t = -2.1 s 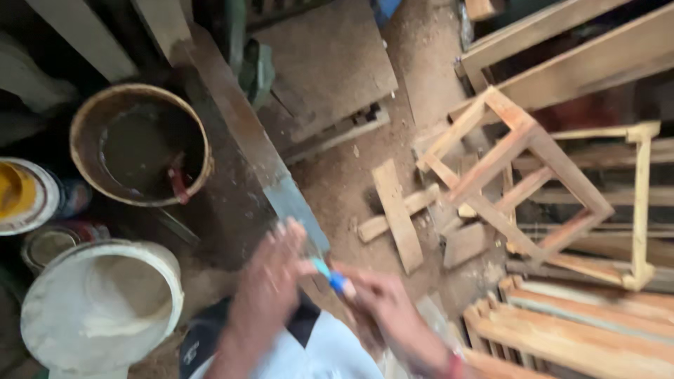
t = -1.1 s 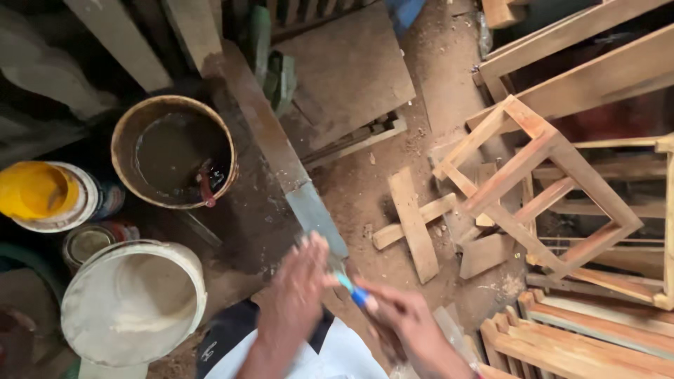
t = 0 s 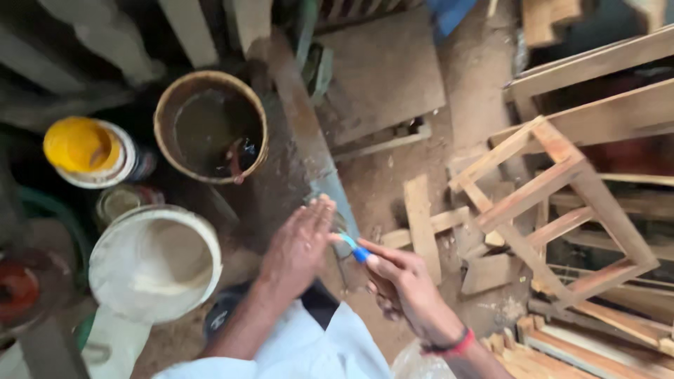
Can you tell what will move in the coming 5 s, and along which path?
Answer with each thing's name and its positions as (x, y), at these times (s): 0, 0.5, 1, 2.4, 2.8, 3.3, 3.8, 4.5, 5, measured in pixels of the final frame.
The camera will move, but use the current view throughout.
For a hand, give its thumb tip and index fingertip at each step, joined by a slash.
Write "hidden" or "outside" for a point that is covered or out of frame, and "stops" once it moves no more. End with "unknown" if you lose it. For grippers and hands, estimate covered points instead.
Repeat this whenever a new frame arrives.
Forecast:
wide chisel with wooden handle and blue collar: (359, 253) (362, 251) (363, 251) (375, 291) (369, 271) (368, 266) (369, 263) (386, 282) (389, 295)
left hand: (341, 245)/(330, 212) (337, 242)/(333, 210) (335, 245)/(332, 210) (344, 264)/(335, 229) (337, 251)/(328, 217) (340, 246)/(328, 213) (339, 247)/(332, 212) (349, 258)/(347, 224) (357, 269)/(350, 233)
right hand: (380, 270)/(365, 256) (381, 270)/(367, 255) (383, 269)/(371, 268) (384, 292)/(374, 277) (385, 272)/(368, 263) (385, 269)/(369, 256) (386, 271)/(369, 256) (397, 281)/(383, 269) (400, 296)/(386, 277)

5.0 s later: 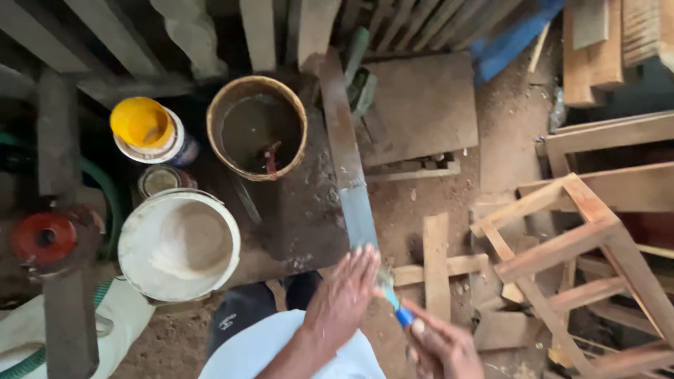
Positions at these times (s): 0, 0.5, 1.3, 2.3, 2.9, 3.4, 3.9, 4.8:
wide chisel with wooden handle and blue collar: (402, 315) (402, 313) (374, 230) (426, 314) (372, 286) (351, 266) (324, 235) (316, 192)
left hand: (374, 283)/(372, 247) (370, 282)/(371, 246) (354, 226)/(345, 189) (338, 196)/(365, 197) (333, 183)/(324, 161) (355, 157)/(327, 157) (347, 137)/(333, 136) (296, 76)/(292, 53)
right hand: (414, 318)/(401, 296) (409, 307)/(396, 292) (393, 246)/(378, 227) (452, 318)/(405, 287) (391, 270)/(341, 268) (365, 244)/(334, 265) (341, 209)/(298, 241) (332, 173)/(299, 210)

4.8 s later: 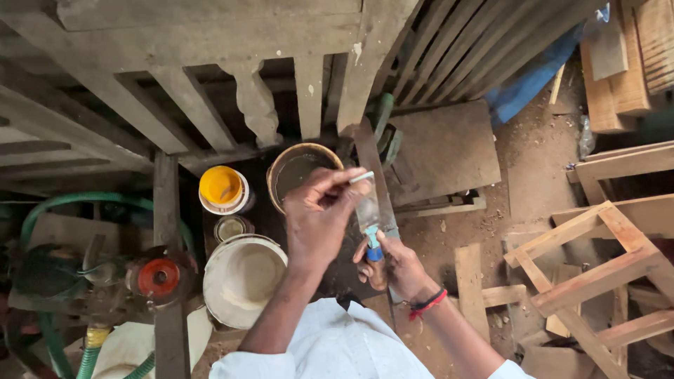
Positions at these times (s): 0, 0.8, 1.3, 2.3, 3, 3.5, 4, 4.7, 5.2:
wide chisel with wooden handle and blue collar: (374, 248) (342, 220) (331, 215) (367, 221) (358, 234) (328, 246) (330, 248) (341, 248) (343, 246)
left hand: (362, 186)/(359, 171) (301, 167)/(304, 169) (313, 172)/(313, 177) (318, 166)/(327, 171) (324, 171)/(328, 147) (293, 181)/(289, 151) (310, 179)/(300, 140) (329, 167)/(316, 141) (313, 159)/(299, 140)
right hand: (382, 231)/(359, 258) (351, 217)/(330, 229) (340, 213)/(324, 224) (371, 235)/(368, 217) (375, 239)/(344, 226) (346, 247)/(315, 233) (348, 244)/(314, 231) (359, 234)/(326, 243) (357, 232)/(329, 245)

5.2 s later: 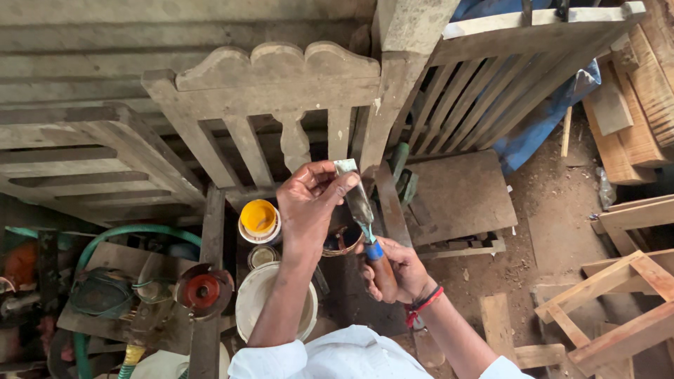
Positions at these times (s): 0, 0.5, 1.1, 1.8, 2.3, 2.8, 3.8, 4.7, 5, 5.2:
wide chisel with wooden handle and blue collar: (373, 247) (371, 247) (365, 253) (358, 247) (358, 246) (370, 243) (442, 353) (441, 351) (436, 347) (427, 328)
left hand: (352, 177)/(342, 166) (349, 178)/(341, 168) (331, 182)/(328, 181) (311, 169)/(324, 171) (313, 171)/(321, 166) (324, 174)/(330, 172) (410, 307)/(410, 289) (429, 341)/(422, 305) (419, 330)/(415, 297) (412, 316)/(412, 287)
right hand: (383, 240)/(360, 251) (380, 238)/(362, 251) (375, 242)/(354, 255) (370, 237)/(347, 243) (371, 236)/(347, 243) (387, 237)/(360, 234) (457, 364)/(436, 342) (459, 359)/(441, 343) (451, 348)/(433, 333) (445, 337)/(427, 323)

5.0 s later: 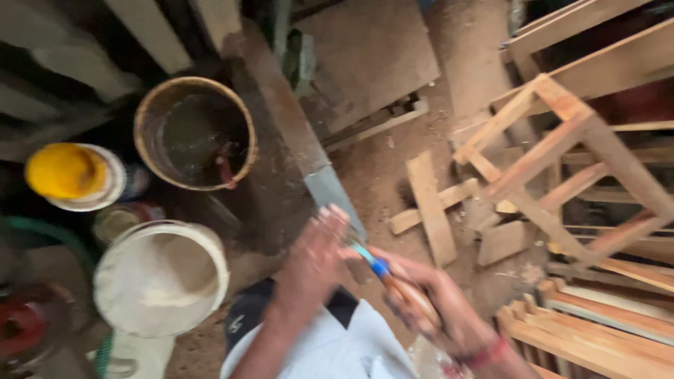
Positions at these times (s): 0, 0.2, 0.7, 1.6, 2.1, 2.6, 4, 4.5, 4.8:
wide chisel with wooden handle and blue collar: (377, 265) (362, 247) (355, 240) (353, 242) (349, 241) (349, 233) (376, 284) (380, 287) (351, 222)
left hand: (353, 251)/(340, 212) (340, 237)/(332, 201) (333, 236)/(321, 201) (333, 240)/(324, 205) (325, 238)/(317, 206) (329, 238)/(315, 201) (343, 264)/(332, 228) (343, 263)/(328, 225) (330, 217)/(313, 183)
right hand: (396, 264)/(371, 248) (387, 253)/(360, 240) (378, 249)/(352, 239) (379, 250)/(352, 241) (373, 248)/(349, 240) (371, 246)/(345, 237) (391, 277)/(369, 265) (396, 282)/(370, 270) (376, 225)/(350, 217)

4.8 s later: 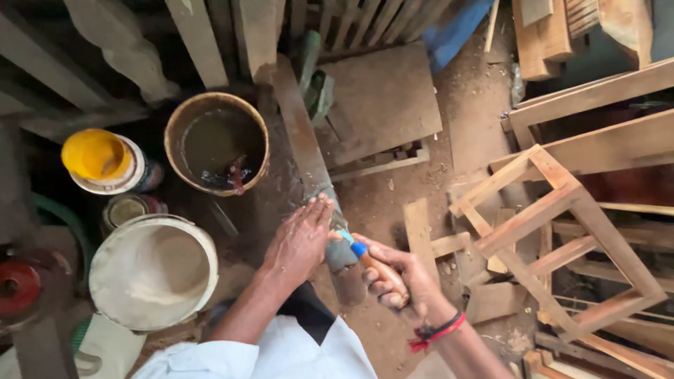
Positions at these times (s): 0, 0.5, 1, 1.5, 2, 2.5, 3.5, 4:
wide chisel with wooden handle and blue collar: (357, 247) (362, 250) (360, 248) (363, 245) (365, 244) (252, 299) outside hidden
left hand: (338, 239)/(328, 205) (339, 240)/(331, 206) (340, 237)/(329, 204) (338, 234)/(328, 204) (329, 240)/(334, 211) (37, 250)/(19, 178) unknown
right hand: (381, 254)/(357, 243) (382, 253)/(359, 242) (382, 251)/(358, 242) (386, 250)/(364, 240) (385, 250)/(359, 240) (301, 303)/(235, 262) outside unknown

